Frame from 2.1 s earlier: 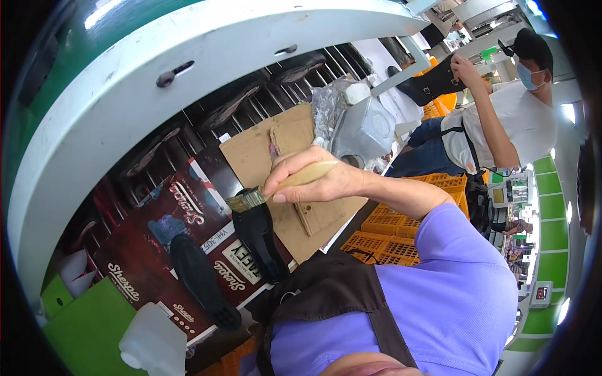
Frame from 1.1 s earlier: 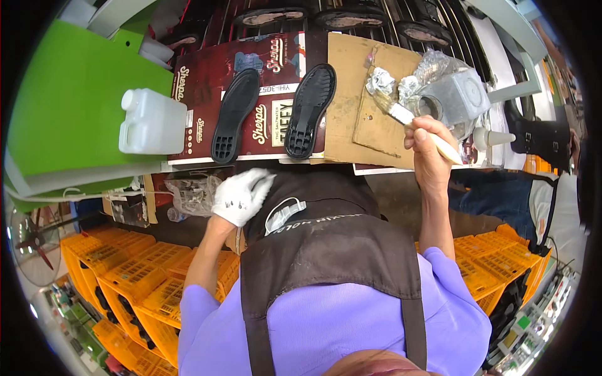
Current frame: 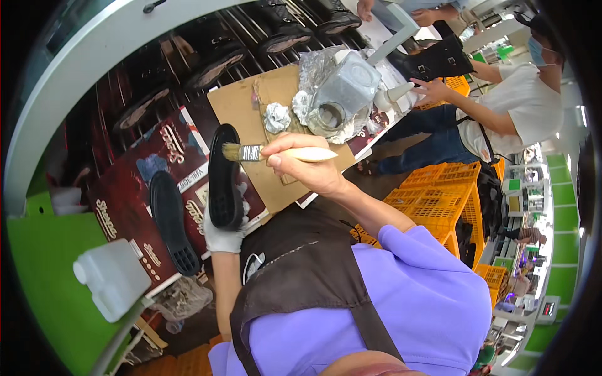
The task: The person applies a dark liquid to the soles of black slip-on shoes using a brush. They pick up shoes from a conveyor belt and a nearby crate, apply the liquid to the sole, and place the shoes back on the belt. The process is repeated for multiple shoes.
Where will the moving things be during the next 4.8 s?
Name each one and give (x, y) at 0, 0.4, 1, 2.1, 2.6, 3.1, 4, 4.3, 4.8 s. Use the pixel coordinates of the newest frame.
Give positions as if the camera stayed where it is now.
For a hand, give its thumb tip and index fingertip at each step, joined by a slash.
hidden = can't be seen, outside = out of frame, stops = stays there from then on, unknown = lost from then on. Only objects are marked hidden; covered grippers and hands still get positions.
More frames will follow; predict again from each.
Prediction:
wooden-handled brush: (277, 153) (303, 157) (364, 146) (337, 154) (320, 160) (346, 157) (329, 135) (316, 172) (306, 131)
black rubber shoe sole: (225, 177) (227, 172) (246, 168) (251, 157) (257, 160) (260, 140) (282, 176) (265, 165) (259, 173)
left hand: (208, 194)/(231, 182) (206, 190)/(235, 176) (235, 164)/(244, 151) (289, 153)/(280, 126) (289, 166)/(275, 148) (290, 162)/(281, 141) (254, 164)/(286, 162) (238, 160)/(265, 155) (226, 168)/(261, 162)
right hand: (274, 161)/(266, 155) (297, 162)/(291, 154) (363, 151)/(355, 143) (331, 160)/(329, 148) (317, 165)/(308, 158) (340, 165)/(336, 157) (324, 138)/(319, 129) (311, 179)/(302, 169) (303, 138)/(295, 129)

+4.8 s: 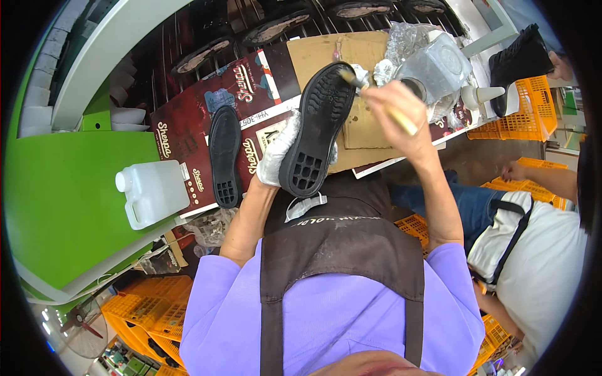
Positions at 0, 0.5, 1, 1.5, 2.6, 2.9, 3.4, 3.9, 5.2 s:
wooden-handled brush: (378, 100) (333, 160) (369, 97) (362, 133) (344, 122) (349, 120) (375, 103) (373, 136) (448, 122)
black rubber shoe sole: (318, 129) (309, 126) (313, 130) (306, 115) (311, 119) (310, 126) (313, 137) (308, 126) hidden
black rubber shoe sole: (225, 155) (225, 155) (225, 155) (225, 155) (225, 155) (225, 155) (225, 155) (225, 155) (223, 143)
left hand: (287, 115)/(326, 118) (271, 107)/(308, 108) (287, 118)/(320, 117) (293, 120)/(305, 104) (278, 113)/(322, 118) (270, 112)/(314, 115) (282, 120)/(315, 119) (281, 125)/(316, 122) (242, 171)/(218, 172)
right hand: (373, 106)/(367, 94) (344, 174)/(325, 167) (360, 100)/(357, 88) (344, 128)/(346, 140) (346, 119)/(334, 121) (351, 130)/(338, 123) (369, 108)/(361, 98) (369, 141)/(363, 132) (446, 119)/(441, 110)

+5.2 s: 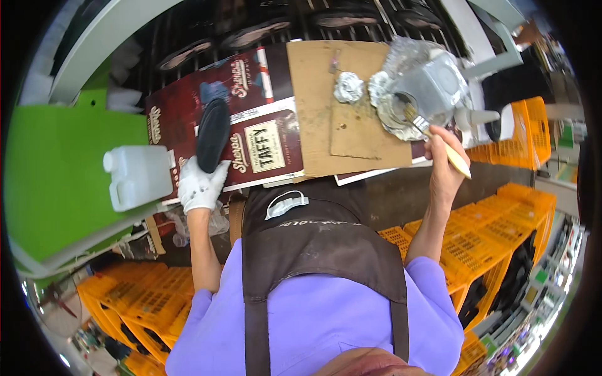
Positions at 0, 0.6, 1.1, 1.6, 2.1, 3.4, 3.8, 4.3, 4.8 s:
wooden-handled brush: (436, 141) (420, 118) (434, 137) (418, 139) (433, 132) (443, 149) (450, 116) (453, 132) (433, 138)
black rubber shoe sole: (213, 134) (207, 121) (292, 106) (301, 112) (293, 92) (318, 88) (296, 79) (300, 78) (282, 106)
left hand: (227, 164)/(204, 163) (188, 139)/(209, 120) (253, 111)/(297, 102) (313, 142)/(310, 90) (316, 109)/(297, 72) (335, 111)/(352, 97) (341, 104)/(352, 83) (343, 103)/(354, 84) (303, 125)/(319, 109)
right hand: (434, 138)/(431, 129) (409, 110)/(409, 111) (427, 126)/(423, 126) (413, 140)/(409, 131) (428, 126)/(423, 124) (435, 138)/(434, 128) (434, 104)/(431, 98) (431, 111)/(430, 107) (432, 132)/(429, 124)

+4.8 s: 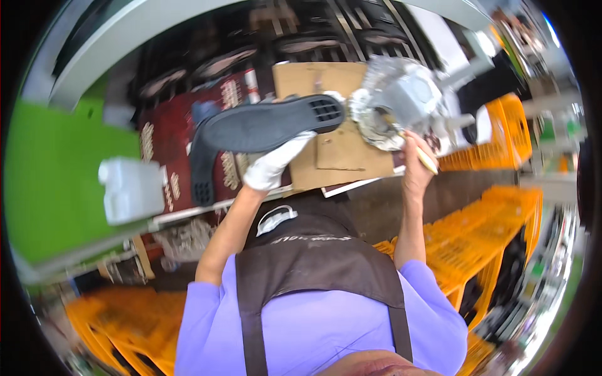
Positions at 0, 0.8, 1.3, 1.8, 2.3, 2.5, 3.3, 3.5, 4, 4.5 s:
wooden-handled brush: (410, 143) (406, 147) (408, 146) (376, 143) (359, 148) (353, 149) (338, 157) (335, 159) (334, 161) (338, 159)
black rubber shoe sole: (271, 123) (281, 115) (289, 118) (295, 130) (300, 134) (301, 135) (305, 137) (306, 138) (311, 140) (319, 147)
left hand: (290, 140)/(304, 125) (290, 122)/(282, 99) (291, 128)/(316, 118) (332, 147)/(324, 107) (337, 150)/(334, 115) (338, 154)/(326, 114) (326, 152)/(324, 123) (324, 152)/(322, 134) (335, 168)/(331, 164) (346, 177)/(336, 181)
right hand: (408, 138)/(406, 131) (397, 140)/(396, 136) (409, 146)/(405, 134) (363, 147)/(373, 128) (345, 152)/(354, 133) (340, 154)/(348, 135) (335, 161)/(330, 143) (334, 164)/(325, 146) (327, 167)/(324, 151) (339, 162)/(329, 149)

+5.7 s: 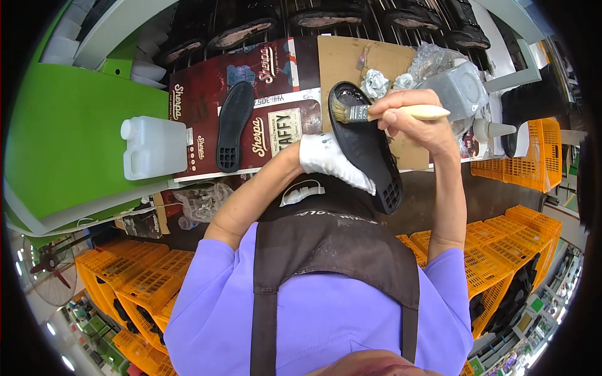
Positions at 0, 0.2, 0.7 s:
wooden-handled brush: (389, 113) (388, 119) (379, 98)
black rubber shoe sole: (365, 147) (362, 142) (338, 131)
left hand: (367, 191)/(386, 153) (359, 177)/(379, 147) (320, 114)/(346, 118)
right hand: (385, 115)/(374, 111) (382, 120)/(372, 118) (369, 95)/(361, 94)

